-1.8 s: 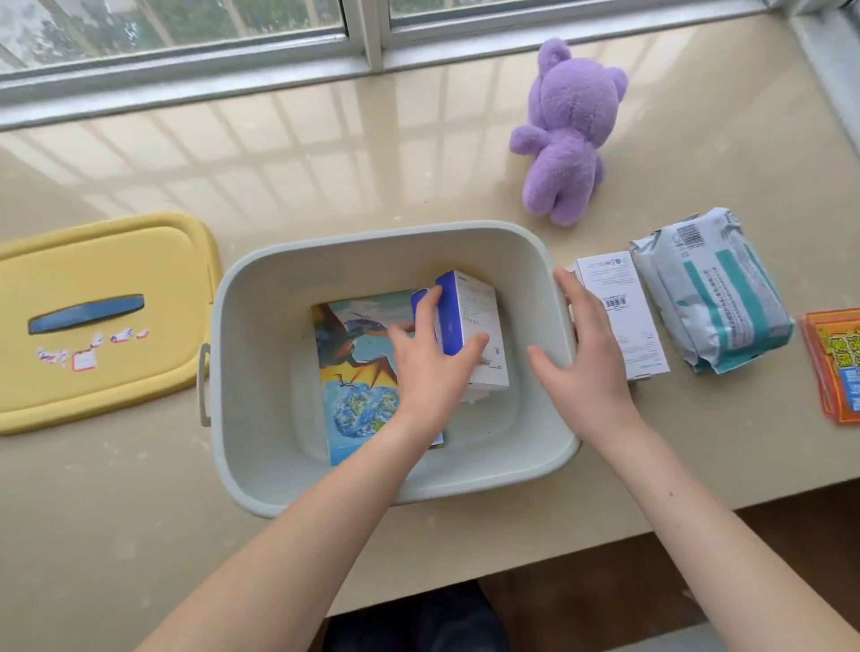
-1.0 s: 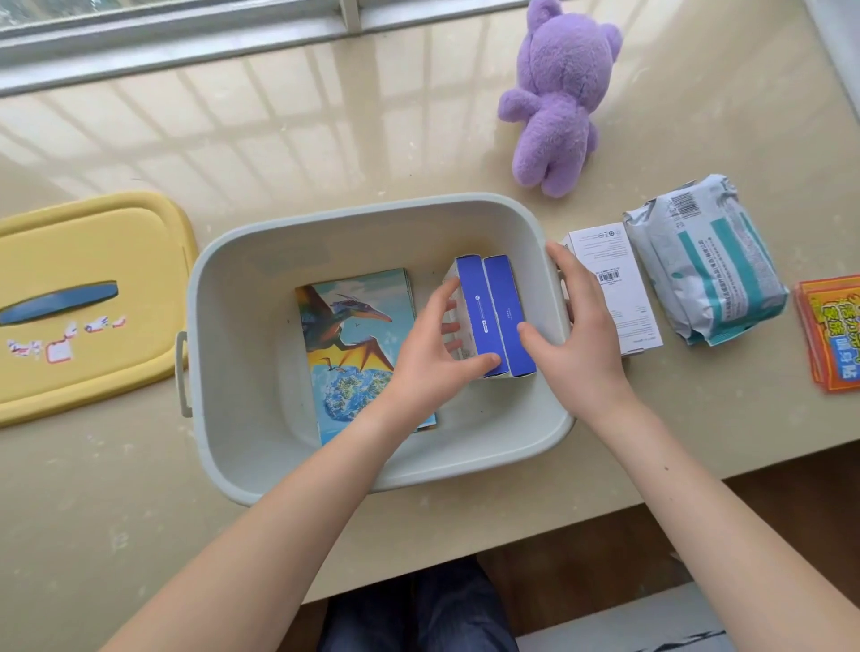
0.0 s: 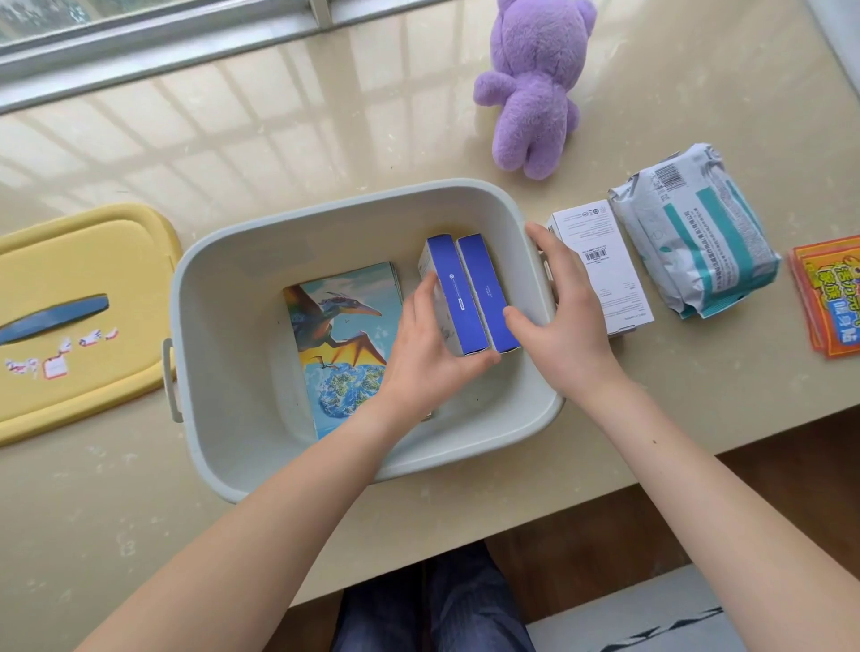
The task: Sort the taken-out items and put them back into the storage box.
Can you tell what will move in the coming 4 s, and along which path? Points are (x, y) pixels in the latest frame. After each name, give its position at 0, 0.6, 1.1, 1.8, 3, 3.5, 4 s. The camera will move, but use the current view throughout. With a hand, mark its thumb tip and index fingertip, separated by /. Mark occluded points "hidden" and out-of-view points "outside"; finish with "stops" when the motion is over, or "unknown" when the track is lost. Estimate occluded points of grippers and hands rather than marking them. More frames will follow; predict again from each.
left hand: (496, 351)/(435, 272) (491, 331)/(446, 275) (476, 319)/(431, 280) (411, 304)/(399, 264) outside/(396, 550) outside/(804, 390) (675, 288)/(625, 239)
right hand: (514, 310)/(531, 229) (515, 309)/(532, 229) (513, 308)/(531, 228) (540, 281)/(548, 223) outside outside (794, 240)/(785, 197)

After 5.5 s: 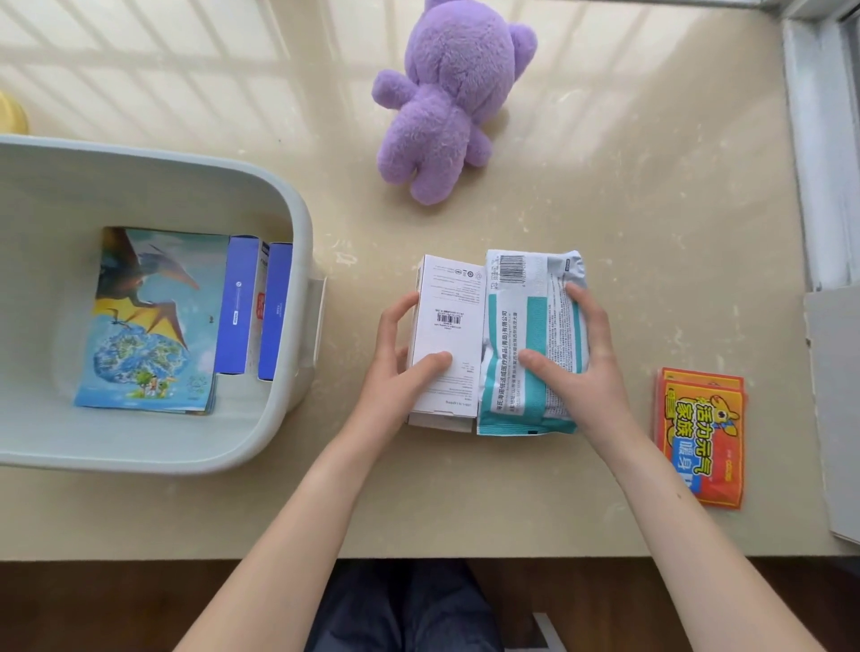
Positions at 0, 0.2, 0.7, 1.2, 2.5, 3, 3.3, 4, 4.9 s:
pair of white cartons: (449, 340) (450, 352) (384, 535) hidden outside (114, 288) (137, 291) (192, 292) (192, 292)
white and teal wipe packs: (533, 343) (537, 360) (699, 492) (455, 603) (229, 358) (298, 310) (288, 315) stops
left hand: (448, 358)/(424, 299) (446, 367)/(425, 307) (371, 611)/(317, 401) unknown
right hand: (521, 355)/(560, 291) (528, 371)/(570, 307) (772, 597)/outside unknown

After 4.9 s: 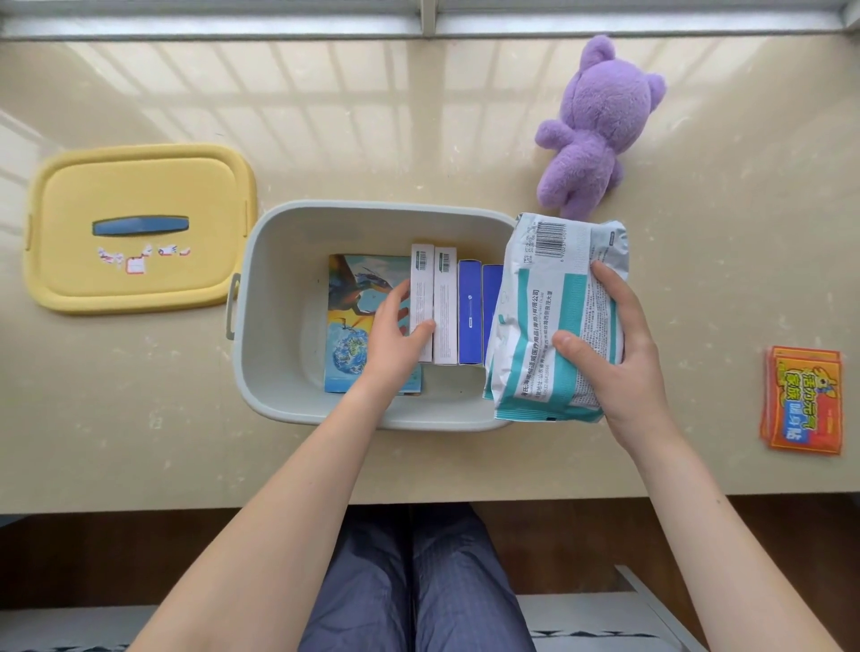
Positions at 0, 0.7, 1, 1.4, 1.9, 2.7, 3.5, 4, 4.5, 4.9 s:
white and teal wipe packs: (555, 320) (548, 319) (517, 297) (401, 305) (333, 312) (359, 316) (357, 319) (361, 317) (363, 316) (373, 310)
left hand: (430, 319)/(410, 281) (408, 312)/(404, 293) (329, 315)/(327, 283) (250, 309)/(231, 263) (253, 309)/(239, 260) stops
right hand: (556, 336)/(588, 271) (551, 336)/(588, 271) (527, 318)/(567, 241) (405, 322)/(438, 252) (329, 321)/(342, 259) (353, 324)/(357, 271) (351, 335)/(360, 273) (353, 328)/(370, 273) (351, 330)/(363, 271) (365, 318)/(377, 263)

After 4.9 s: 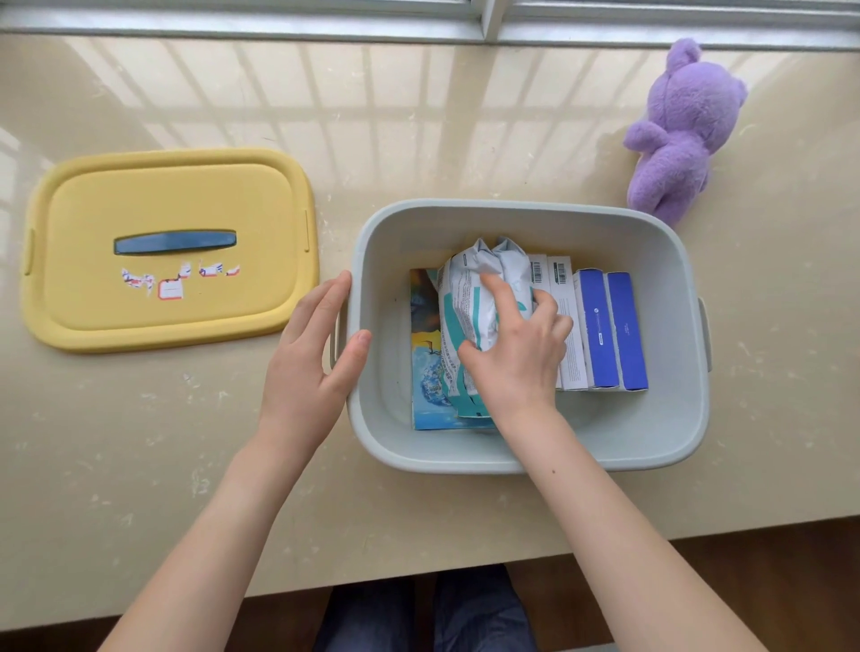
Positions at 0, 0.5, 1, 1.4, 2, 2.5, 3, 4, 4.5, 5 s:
white and teal wipe packs: (484, 328) (485, 328) (519, 333) stops
right hand: (473, 338)/(488, 274) (468, 349)/(492, 282) (469, 348)/(495, 278) (479, 344)/(509, 277) outside outside outside outside outside outside

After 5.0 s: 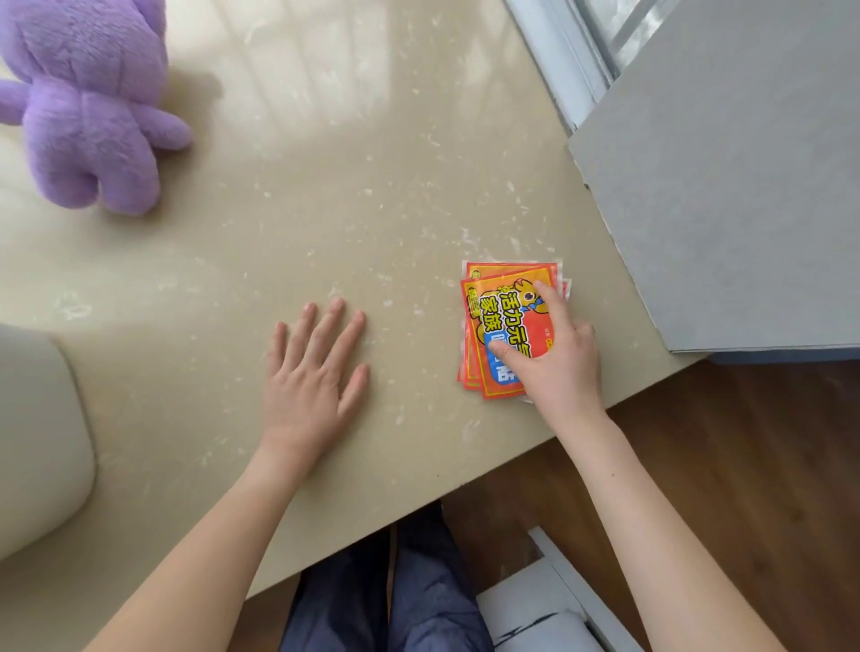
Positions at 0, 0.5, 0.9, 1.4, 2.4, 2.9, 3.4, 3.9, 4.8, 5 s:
stack of orange heat patch packets: (512, 331) (493, 330) (411, 295) (303, 195) (379, 251) (575, 375) hidden hidden outside outside
purple plush toy: (87, 91) (87, 91) (87, 91) (80, 74) (148, 172) hidden hidden hidden hidden outside
left hand: (361, 364)/(354, 314) (361, 361)/(353, 312) (247, 288)/(233, 247) (160, 124)/(22, 27) (167, 190)/(90, 179) unknown
right hand: (494, 340)/(539, 281) (495, 353)/(515, 298) (420, 314)/(428, 252) (311, 212)/(314, 142) (393, 272)/(397, 201) (641, 489)/(740, 171) unknown

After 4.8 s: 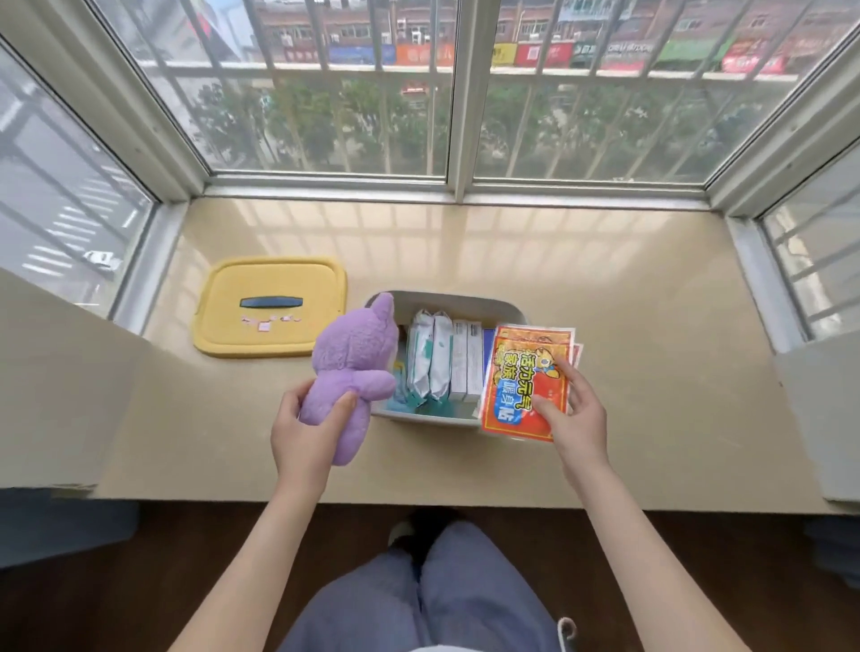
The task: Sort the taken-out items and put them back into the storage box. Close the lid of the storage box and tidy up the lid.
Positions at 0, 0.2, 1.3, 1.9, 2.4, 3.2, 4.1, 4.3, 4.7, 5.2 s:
stack of orange heat patch packets: (529, 382) (508, 358) (481, 352) stops
purple plush toy: (351, 376) (350, 354) (372, 335) (401, 338) (399, 338) (394, 341) (392, 347) stops
left hand: (348, 393)/(321, 382) (349, 369)/(321, 361) (372, 355)/(345, 342) (402, 357)/(379, 345) (404, 363)/(389, 329) (403, 366)/(386, 323) (387, 369)/(381, 331) (386, 369)/(379, 331) (391, 367)/(381, 331) (361, 354)/(347, 333)
right hand: (536, 399)/(553, 358) (512, 374)/(522, 335) (499, 360)/(501, 332) (504, 353)/(516, 326) (502, 357)/(514, 327) (507, 358)/(527, 322) (520, 358)/(536, 334) (517, 358)/(533, 331) (516, 359)/(534, 330) (509, 358)/(533, 328)

